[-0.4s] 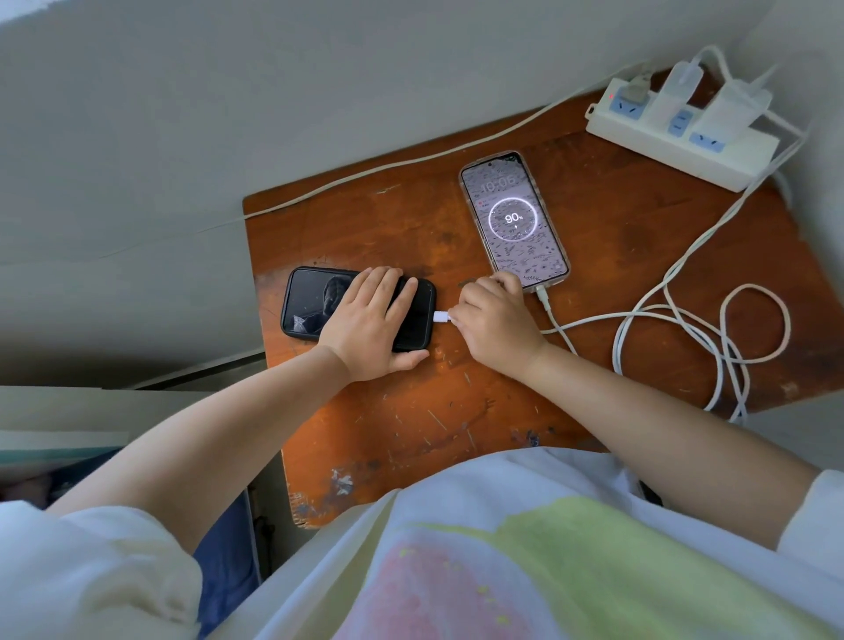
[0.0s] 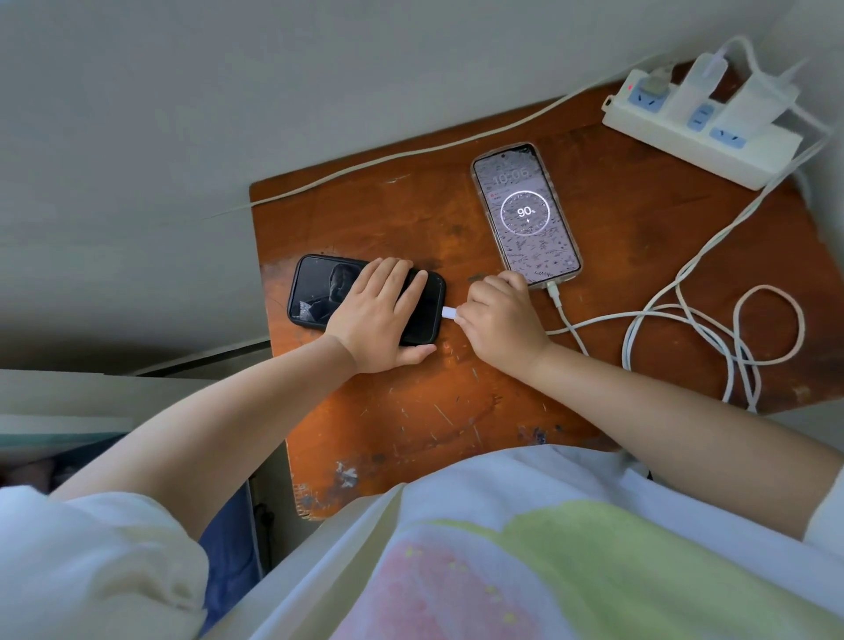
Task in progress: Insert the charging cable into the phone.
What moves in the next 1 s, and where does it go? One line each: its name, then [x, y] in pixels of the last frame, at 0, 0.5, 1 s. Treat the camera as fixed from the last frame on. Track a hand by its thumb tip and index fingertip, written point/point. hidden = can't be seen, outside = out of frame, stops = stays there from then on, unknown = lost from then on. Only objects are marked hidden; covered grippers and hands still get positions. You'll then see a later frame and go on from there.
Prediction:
black smartphone: [367, 300] [366, 297] [388, 277]
left hand: [436, 347]/[408, 285] [435, 347]/[406, 290] [433, 343]/[453, 267]
right hand: [481, 318]/[483, 331] [475, 319]/[480, 330] [495, 330]/[484, 325]

